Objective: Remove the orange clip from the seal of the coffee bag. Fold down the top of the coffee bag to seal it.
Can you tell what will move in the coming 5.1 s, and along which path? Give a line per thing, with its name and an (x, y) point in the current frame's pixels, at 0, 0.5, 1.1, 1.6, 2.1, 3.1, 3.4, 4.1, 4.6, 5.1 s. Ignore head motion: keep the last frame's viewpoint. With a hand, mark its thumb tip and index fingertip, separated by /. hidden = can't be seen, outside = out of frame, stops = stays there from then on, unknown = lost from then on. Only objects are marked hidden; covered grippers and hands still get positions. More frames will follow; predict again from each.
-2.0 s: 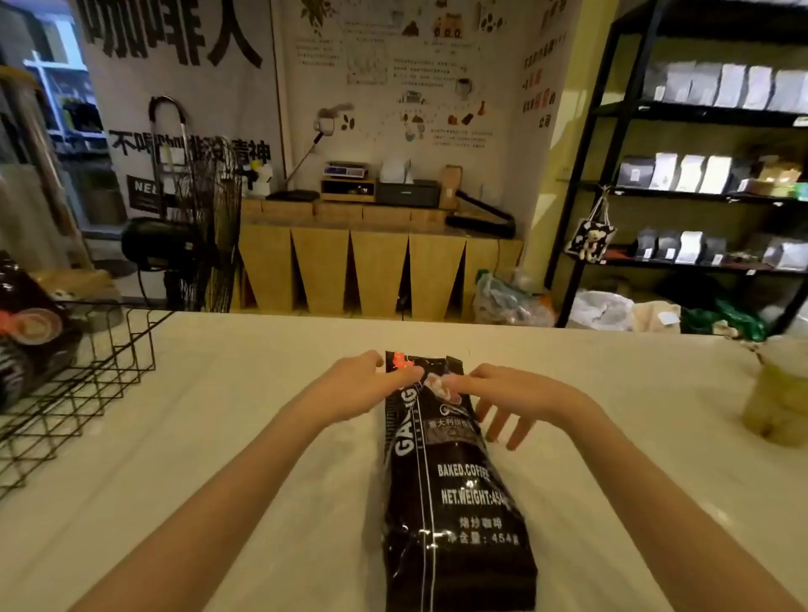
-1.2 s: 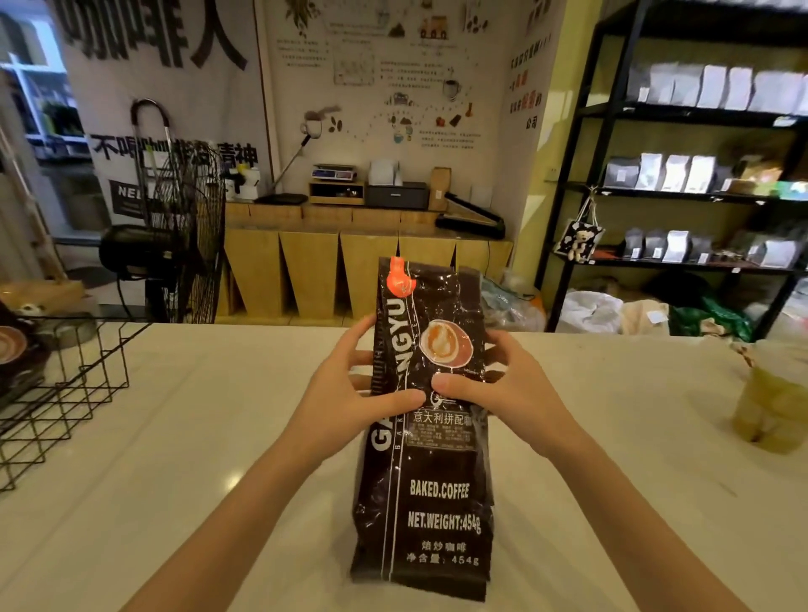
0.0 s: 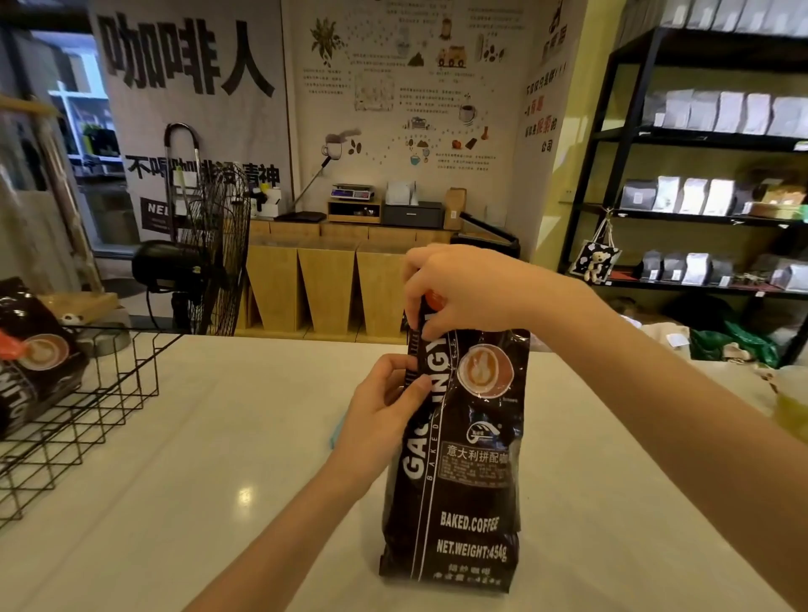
dark brown coffee bag: (460, 435) (471, 429) (481, 410) (474, 410) (475, 412) (472, 402) (471, 398) (463, 404) stops
left hand: (430, 375)/(432, 370) (431, 405)/(440, 396) (444, 405)/(445, 387) (430, 391)/(435, 375) (429, 378)/(440, 384) (474, 390)/(452, 353) (475, 381)/(455, 343) (592, 287)/(543, 245) (555, 228)/(509, 261) (561, 228)/(513, 263)
right hand: (411, 330)/(405, 320) (422, 314)/(437, 311) (432, 300)/(447, 297) (413, 283)/(417, 270) (401, 283)/(456, 281) (412, 223)/(435, 226) (554, 342)/(556, 322) (494, 425)/(502, 404) (498, 418)/(499, 415) (513, 388)/(500, 398)

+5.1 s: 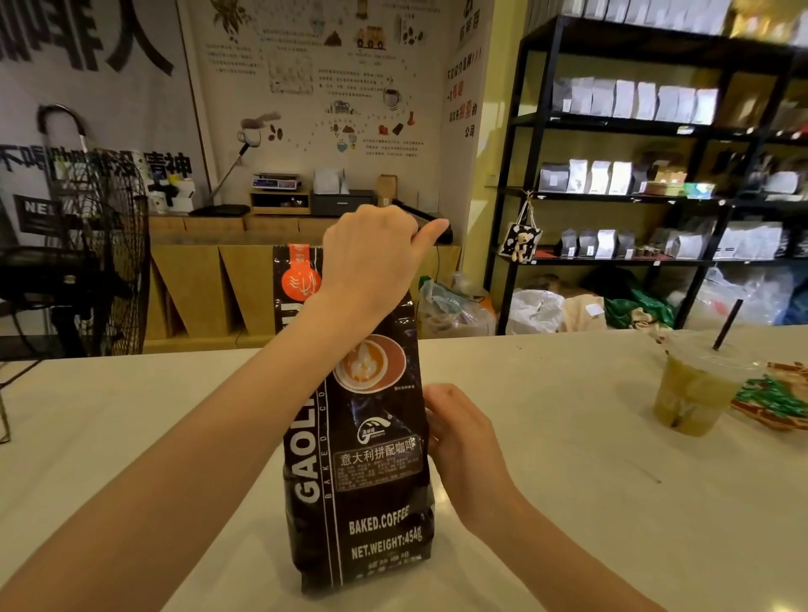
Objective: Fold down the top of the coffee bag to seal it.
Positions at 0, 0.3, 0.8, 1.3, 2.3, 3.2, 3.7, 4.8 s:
dark brown coffee bag: (356, 416) (357, 418) (355, 421) (358, 413) (363, 416) (359, 421) (354, 424) (347, 451)
left hand: (452, 213)/(410, 253) (466, 230)/(416, 257) (450, 220)/(393, 266) (465, 219)/(411, 260) (369, 367)/(336, 312) (321, 323)/(350, 334) (307, 324)/(319, 285) (316, 334)/(327, 330)
right hand: (416, 389)/(407, 400) (403, 398)/(386, 386) (405, 394)/(388, 392) (398, 360)/(379, 348) (389, 354)/(378, 335) (399, 325)/(381, 337) (387, 342)/(380, 296) (381, 333)/(370, 331)

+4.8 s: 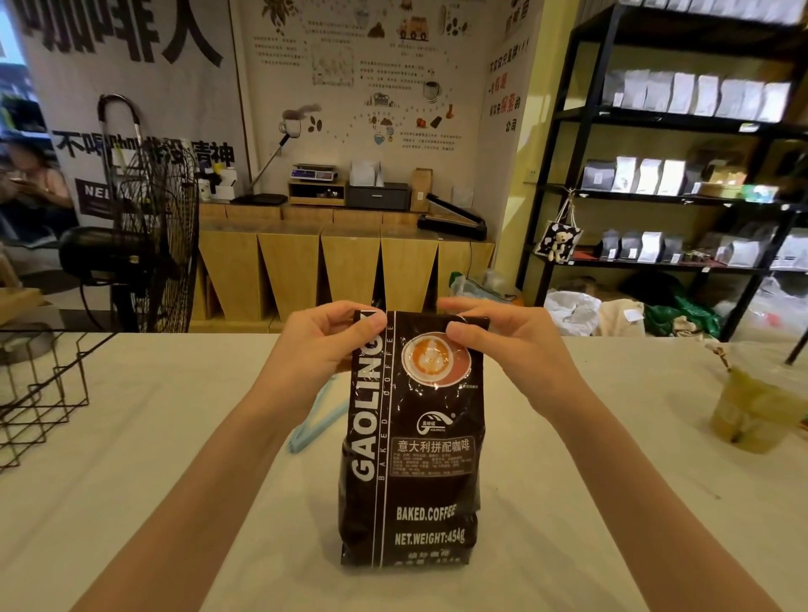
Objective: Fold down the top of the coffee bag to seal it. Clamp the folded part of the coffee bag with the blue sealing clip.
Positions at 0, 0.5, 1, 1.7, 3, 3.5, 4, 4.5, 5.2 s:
dark brown coffee bag: (413, 438) (412, 446) (411, 458) (411, 459) (403, 467) (404, 467) (405, 473) stops
light blue sealing clip: (317, 416) (317, 416) (317, 416) (359, 308) (409, 345) (411, 342) (429, 347) stops
left hand: (386, 323)/(394, 320) (380, 319)/(385, 314) (318, 425)/(304, 423) (318, 329)/(334, 323) (362, 339)/(370, 321) (364, 338)/(369, 322) (459, 337)/(457, 297) (482, 345)/(473, 338) (479, 352)/(476, 335)
right hand: (450, 325)/(438, 322) (442, 325)/(439, 321) (439, 335)/(435, 333) (442, 337)/(435, 335) (503, 297)/(443, 296) (465, 345)/(452, 335) (473, 352)/(464, 338) (486, 351)/(466, 337) (486, 354)/(471, 336)

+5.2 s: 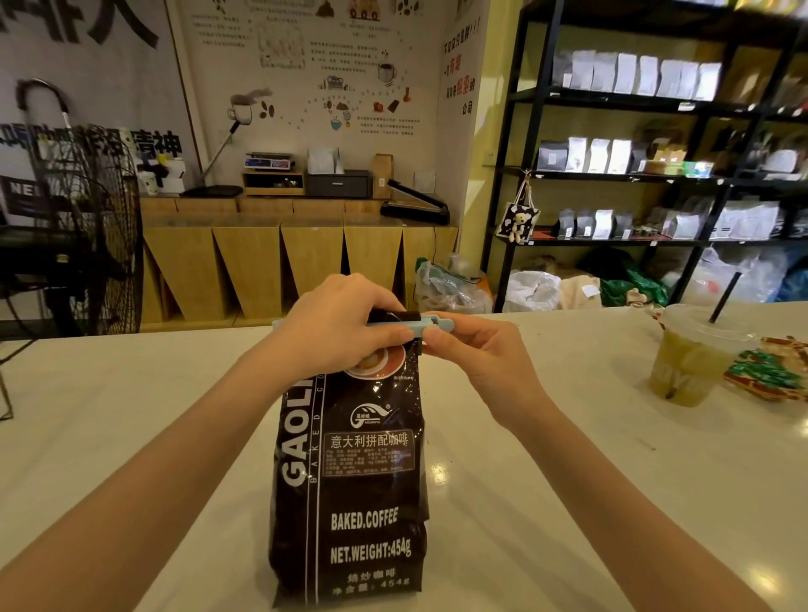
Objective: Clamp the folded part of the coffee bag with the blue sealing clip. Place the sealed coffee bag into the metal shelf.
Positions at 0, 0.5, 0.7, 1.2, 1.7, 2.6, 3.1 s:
dark brown coffee bag: (351, 457) (351, 460) (349, 460) (354, 457) (187, 407) outside outside
light blue sealing clip: (367, 328) (365, 330) (363, 331) (361, 331) (174, 255) outside outside
left hand: (418, 328)/(417, 312) (422, 322)/(417, 303) (414, 336)/(399, 279) (339, 437)/(321, 384) (151, 390)/(129, 342) outside outside
right hand: (427, 330)/(412, 313) (427, 330)/(414, 313) (422, 327)/(409, 312) (405, 364)/(399, 349) (228, 379)/(229, 350) outside outside

